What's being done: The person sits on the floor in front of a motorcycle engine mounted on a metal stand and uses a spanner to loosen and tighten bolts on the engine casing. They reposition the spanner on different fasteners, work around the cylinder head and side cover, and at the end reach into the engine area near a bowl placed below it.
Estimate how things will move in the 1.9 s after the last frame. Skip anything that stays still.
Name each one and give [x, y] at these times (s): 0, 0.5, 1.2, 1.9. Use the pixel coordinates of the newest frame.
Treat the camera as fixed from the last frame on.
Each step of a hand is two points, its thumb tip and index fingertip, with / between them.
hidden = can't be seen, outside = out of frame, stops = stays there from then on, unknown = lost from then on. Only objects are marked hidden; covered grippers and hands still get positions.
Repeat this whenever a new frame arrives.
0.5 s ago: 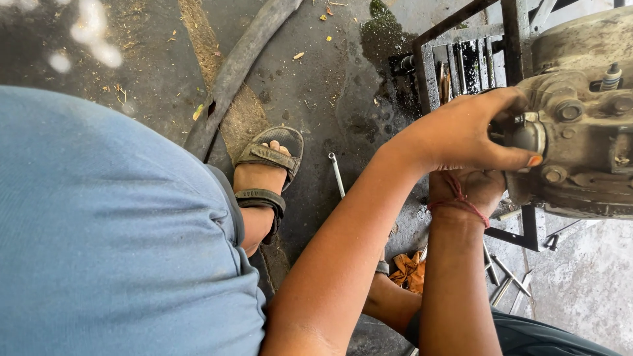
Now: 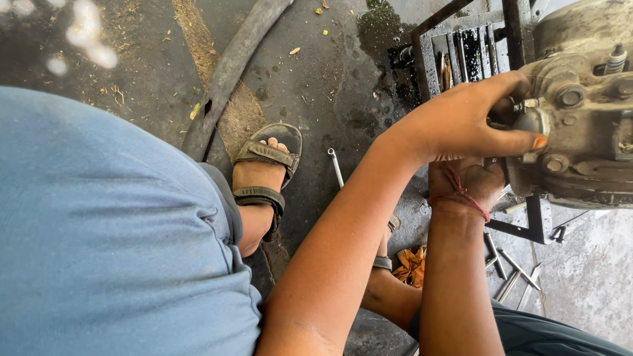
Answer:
small metal cover bolt: [519, 106] [519, 106] [520, 114] [505, 100]
left hand: [536, 148]/[533, 81] [543, 163]/[537, 74] [522, 137]/[521, 102] [500, 106]/[493, 92]
right hand: [488, 150]/[473, 126] [487, 153]/[475, 134] [495, 151]/[482, 135] [442, 150]/[432, 143]

